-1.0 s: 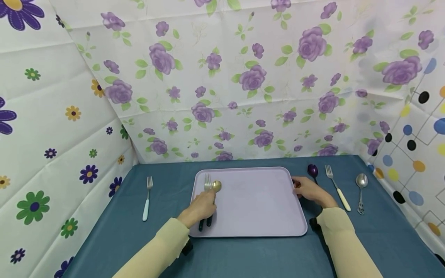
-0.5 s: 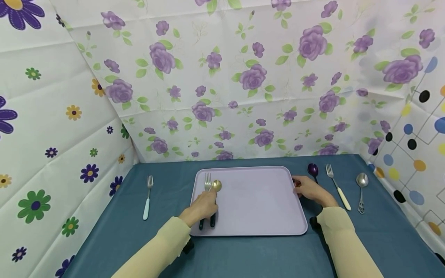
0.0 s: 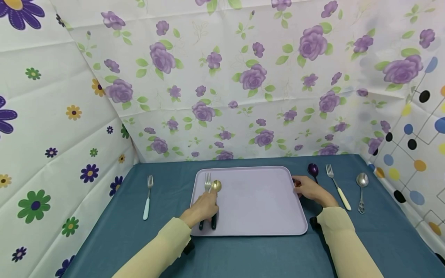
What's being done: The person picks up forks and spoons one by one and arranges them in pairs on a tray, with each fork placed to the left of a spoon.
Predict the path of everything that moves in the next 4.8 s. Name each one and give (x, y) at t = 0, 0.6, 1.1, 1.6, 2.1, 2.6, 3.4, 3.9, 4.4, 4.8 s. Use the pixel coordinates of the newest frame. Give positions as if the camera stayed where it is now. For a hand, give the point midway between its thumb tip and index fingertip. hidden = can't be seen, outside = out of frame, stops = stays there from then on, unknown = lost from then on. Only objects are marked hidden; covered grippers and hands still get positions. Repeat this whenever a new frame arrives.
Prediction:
left hand: (214, 199) (215, 201) (215, 202) (214, 197) (212, 191) (206, 186) (200, 181) (196, 179) (189, 177) (183, 177)

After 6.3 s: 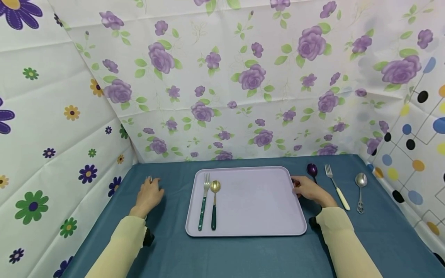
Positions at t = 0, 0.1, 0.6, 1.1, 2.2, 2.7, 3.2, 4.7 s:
fork with light blue handle: (149, 178) (149, 178) (149, 178) (149, 178) (146, 198) (147, 198) (149, 197) (180, 189)
left hand: (161, 183) (160, 183) (156, 184) (151, 186) (149, 191) (148, 191) (151, 188) (180, 179)

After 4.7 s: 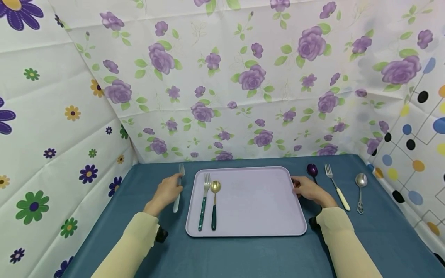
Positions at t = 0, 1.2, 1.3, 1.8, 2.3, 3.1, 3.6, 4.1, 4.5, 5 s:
fork with light blue handle: (179, 189) (195, 188) (196, 188) (205, 191) (213, 195) (224, 200) (229, 202) (230, 203) stops
left hand: (181, 179) (196, 177) (197, 178) (207, 179) (215, 185) (223, 190) (227, 193) (229, 194) stops

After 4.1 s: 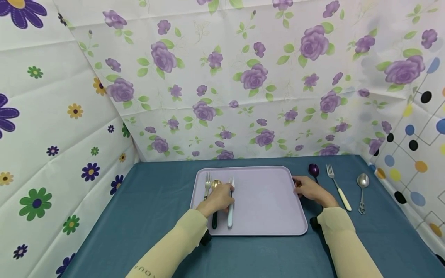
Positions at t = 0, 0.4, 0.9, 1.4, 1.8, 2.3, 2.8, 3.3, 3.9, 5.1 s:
left hand: (230, 193) (232, 194) (233, 195) (234, 195) (232, 188) (227, 183) (219, 180) (209, 176) (201, 175) (193, 183)

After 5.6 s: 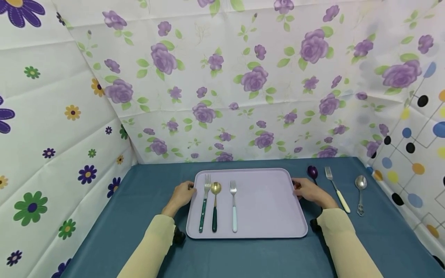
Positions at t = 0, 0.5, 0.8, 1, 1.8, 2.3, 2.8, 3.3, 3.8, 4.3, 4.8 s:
dark purple spoon: (316, 183) (316, 183) (316, 183) (316, 183) (316, 183) (316, 183) (313, 193) (313, 193) (314, 192) (311, 190) (305, 188)
right hand: (287, 185) (288, 183) (292, 179) (295, 178) (309, 176) (312, 179) (310, 182) (309, 184) (310, 181) (308, 177) (302, 175)

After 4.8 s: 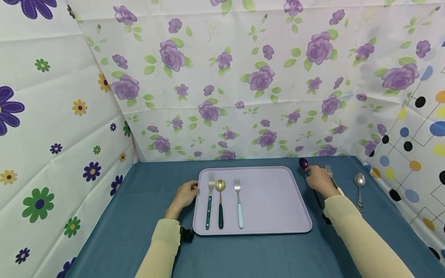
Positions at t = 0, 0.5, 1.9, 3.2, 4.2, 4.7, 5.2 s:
dark purple spoon: (313, 184) (306, 180) (291, 182) (269, 189) (261, 194) (257, 194) (253, 197)
right hand: (304, 173) (297, 169) (282, 170) (262, 179) (254, 183) (250, 183) (247, 185)

